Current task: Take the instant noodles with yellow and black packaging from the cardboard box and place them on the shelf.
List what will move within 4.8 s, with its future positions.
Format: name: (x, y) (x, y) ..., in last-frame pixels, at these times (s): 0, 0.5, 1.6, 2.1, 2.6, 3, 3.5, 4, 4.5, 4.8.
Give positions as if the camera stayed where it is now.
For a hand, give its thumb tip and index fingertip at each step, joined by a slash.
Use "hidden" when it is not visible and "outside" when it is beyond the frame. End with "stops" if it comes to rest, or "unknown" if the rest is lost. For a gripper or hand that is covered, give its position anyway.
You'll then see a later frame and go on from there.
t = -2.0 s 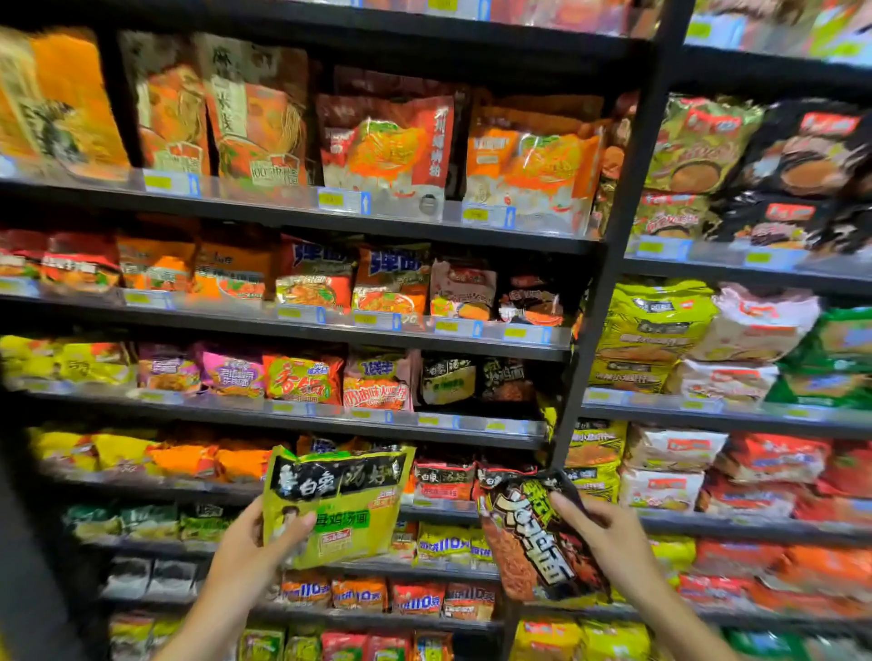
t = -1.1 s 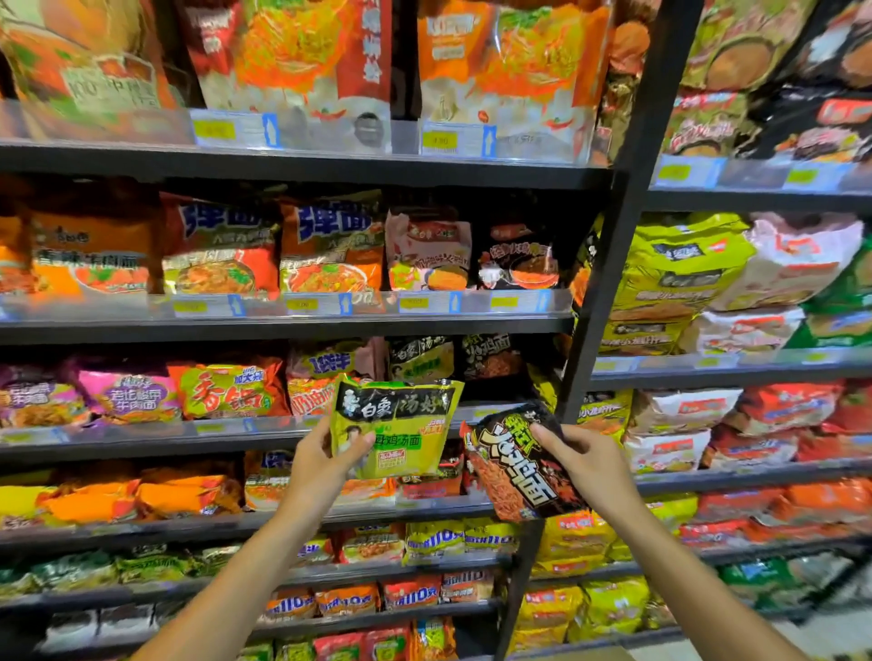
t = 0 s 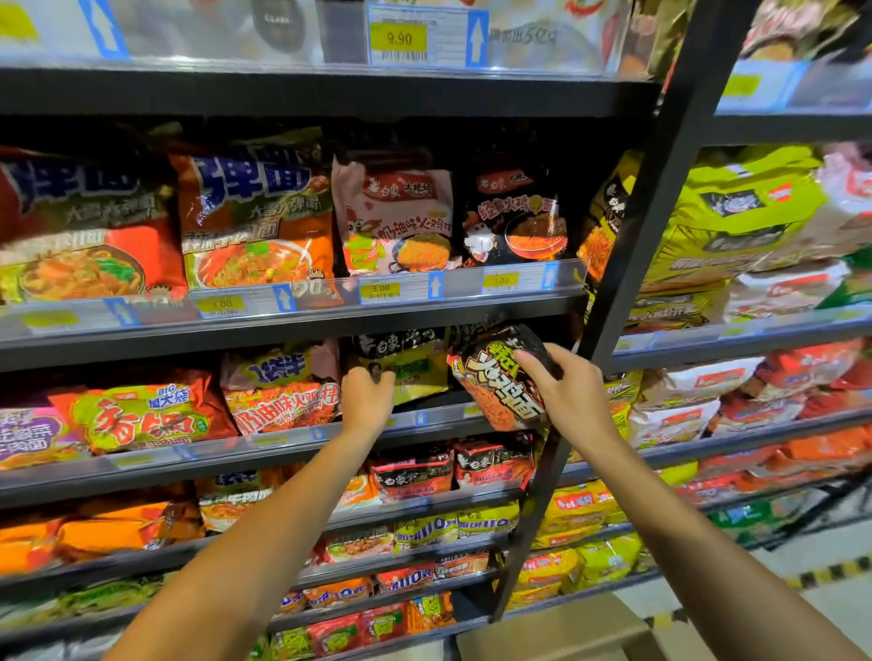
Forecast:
black noodle packet: (504, 377) (485, 366) (486, 365) (489, 360) (490, 351) stops
left hand: (389, 374)/(376, 393) (422, 410)/(397, 364) (431, 470)/(439, 431) (442, 501)/(450, 468) (475, 588)/(456, 526) outside/(536, 657) outside outside outside outside
right hand: (520, 351)/(520, 365) (494, 328)/(512, 339) (473, 418)/(477, 395) (471, 397)/(481, 373) (552, 574)/(549, 515) outside outside outside outside outside

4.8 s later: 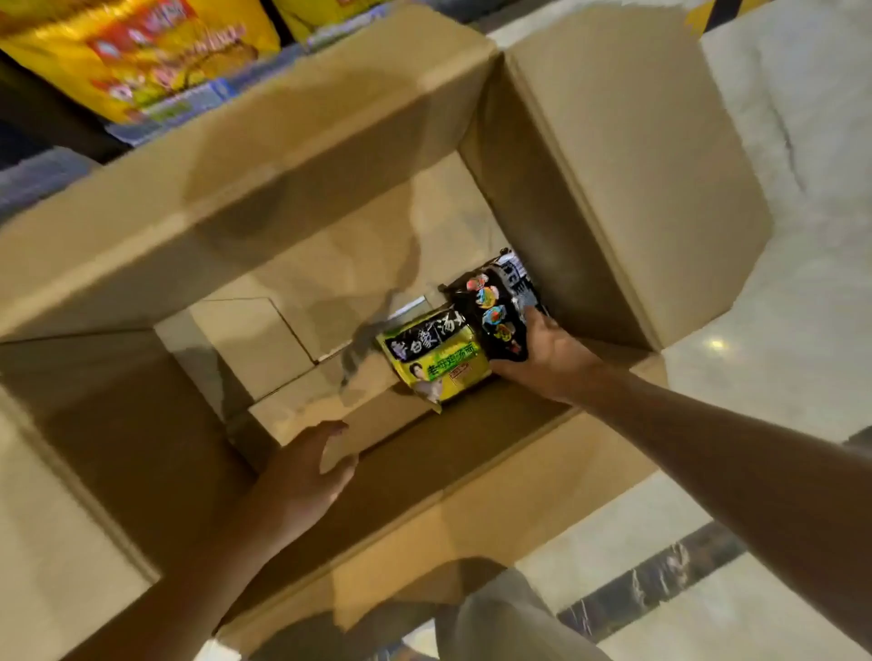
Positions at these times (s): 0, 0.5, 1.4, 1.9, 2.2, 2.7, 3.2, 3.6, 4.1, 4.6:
yellow-green noodle packet: (436, 354) (436, 354) (446, 351) (396, 340) hidden hidden hidden hidden hidden hidden
black noodle packet: (496, 303) (504, 297) (523, 300) (579, 275) hidden hidden hidden hidden hidden hidden
left hand: (352, 455)/(350, 424) (342, 466)/(344, 440) (439, 365)/(417, 375) (373, 369)/(349, 354) unknown
right hand: (488, 365)/(531, 304) (494, 347)/(536, 304) (549, 325)/(540, 326) (621, 318)/(597, 324) unknown

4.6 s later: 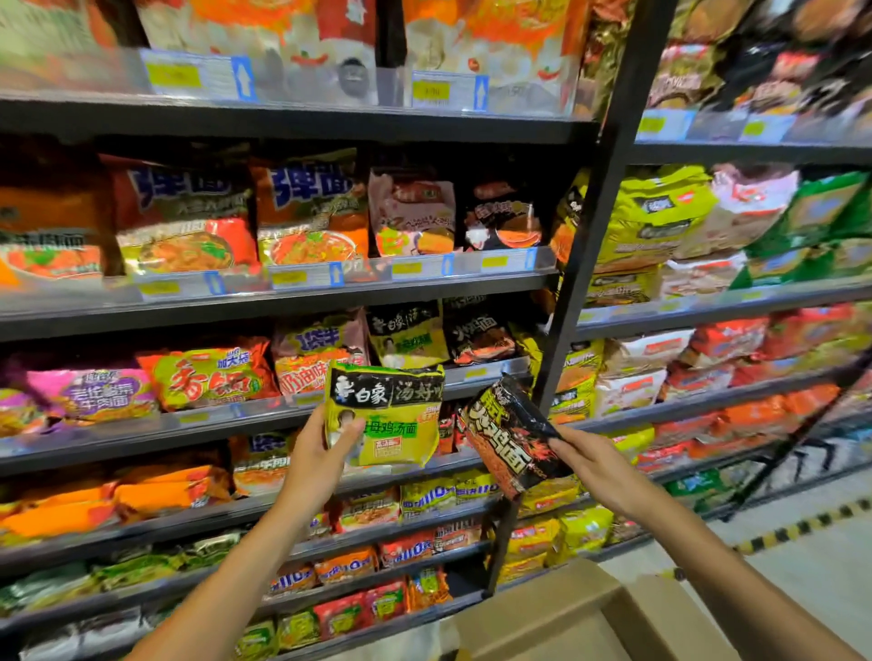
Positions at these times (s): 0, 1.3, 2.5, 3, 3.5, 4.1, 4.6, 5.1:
black noodle packet: (478, 331) (478, 331) (480, 330) (484, 341) (476, 320) (482, 312) (482, 312) hidden
yellow-green noodle packet: (384, 414) (434, 339) (422, 331) stops
black noodle packet: (514, 436) (519, 388) (449, 380) (442, 392) (450, 400) (467, 372) (488, 366) (492, 338)
left hand: (365, 415)/(348, 391) (445, 387)/(439, 367) (439, 372)/(401, 344) (432, 379)/(401, 359) (435, 393)/(404, 364) (462, 366)/(421, 340) (483, 358)/(444, 333) (453, 356)/(448, 327)
right hand: (548, 442)/(538, 434) (554, 388)/(537, 387) (499, 331)/(502, 338) (494, 325)/(517, 324) (495, 314)/(503, 316) (525, 363)/(530, 342) (510, 371)/(529, 352) (522, 339)/(533, 330)

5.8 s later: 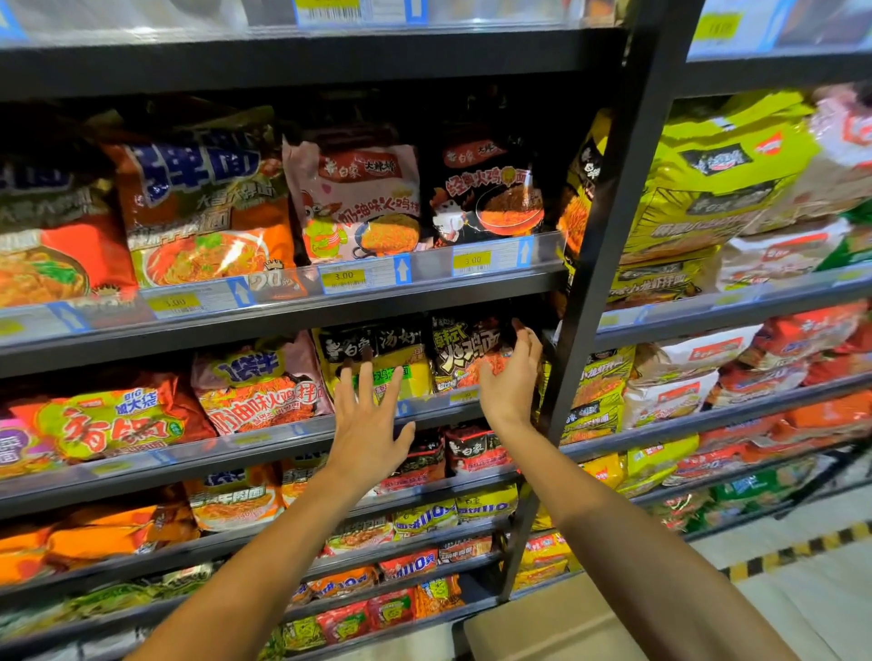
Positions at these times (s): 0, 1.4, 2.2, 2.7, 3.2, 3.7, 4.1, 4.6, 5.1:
left hand: (413, 419)/(395, 365) (404, 410)/(401, 365) (357, 236)/(381, 219) (407, 258)/(389, 225) (275, 275)/(276, 244) (2, 317)/(55, 290) (42, 321)/(69, 283) (38, 318)/(73, 283) outside
right hand: (487, 358)/(515, 330) (474, 388)/(462, 349) (474, 222)/(464, 230) (449, 240)/(447, 226) (369, 256)/(361, 216) (122, 295)/(165, 280) (119, 293)/(175, 276) (109, 283)/(153, 252) outside

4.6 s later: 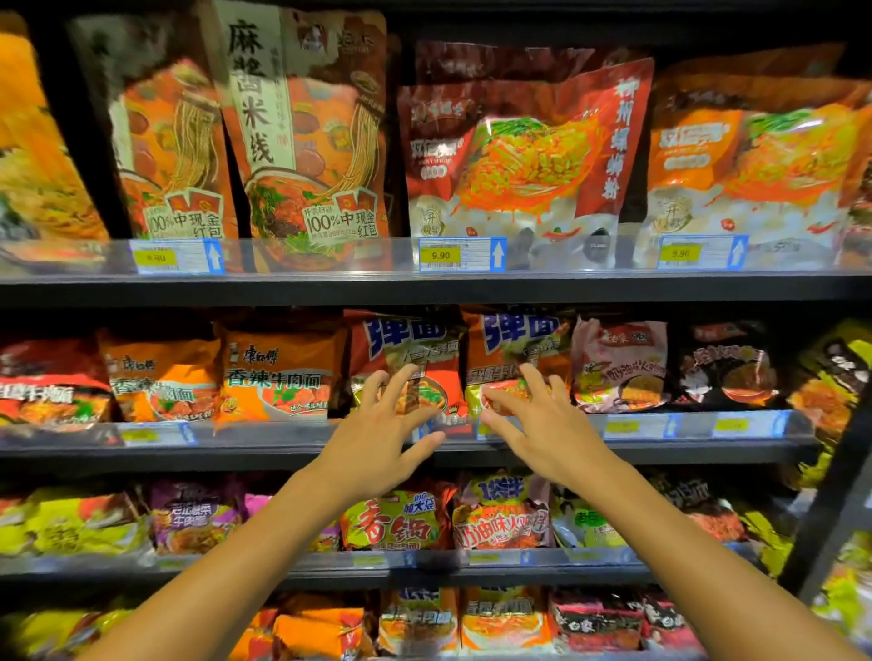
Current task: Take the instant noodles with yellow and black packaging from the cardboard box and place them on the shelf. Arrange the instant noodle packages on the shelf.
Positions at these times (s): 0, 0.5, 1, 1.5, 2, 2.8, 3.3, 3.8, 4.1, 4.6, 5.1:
left hand: (443, 432)/(440, 406) (304, 440)/(308, 397) (267, 441)/(279, 397) (175, 422)/(190, 375) (40, 428)/(53, 384) (37, 435)/(62, 393) outside outside outside (101, 494)/(141, 413) outside/(486, 558)
right hand: (485, 413)/(486, 389) (392, 426)/(397, 387) (320, 425)/(347, 389) (211, 424)/(233, 386) (67, 459)/(102, 411) (111, 430)/(149, 402) (5, 452)/(40, 408) (28, 448)/(50, 405) (53, 449)/(80, 402) (192, 501)/(232, 426) outside/(631, 617)

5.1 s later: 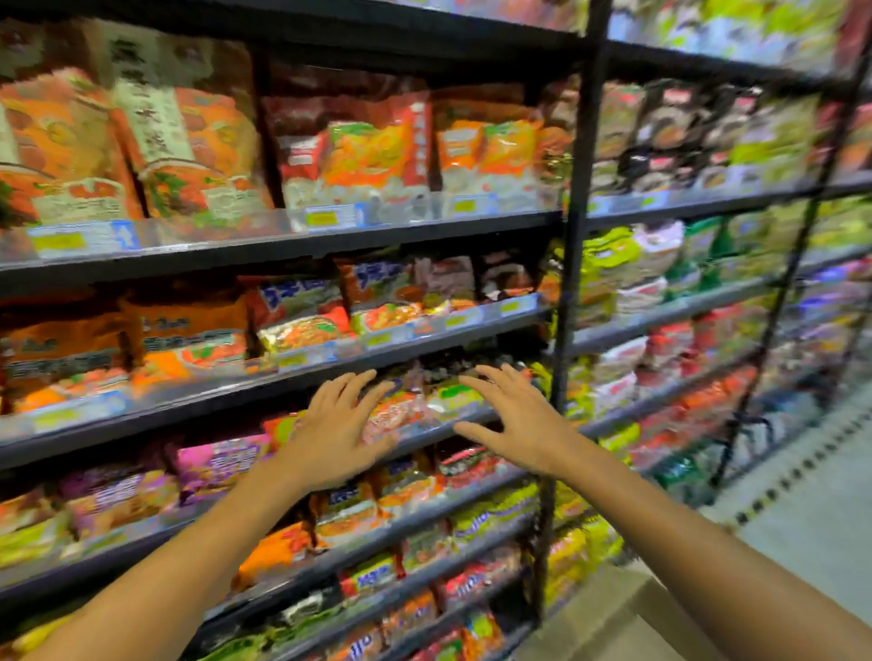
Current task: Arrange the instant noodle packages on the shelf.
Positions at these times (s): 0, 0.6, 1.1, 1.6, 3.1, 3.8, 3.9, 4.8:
open cardboard box: (620, 630) (620, 630) (620, 630) (620, 630) outside outside outside (663, 624)
left hand: (398, 432)/(390, 386) (572, 544)/(571, 479) outside/(717, 635) outside outside/(568, 647) outside/(569, 641) outside/(571, 642) (569, 628)/(578, 596)
right hand: (457, 422)/(463, 378) (668, 563)/(696, 504) outside outside outside outside outside outside

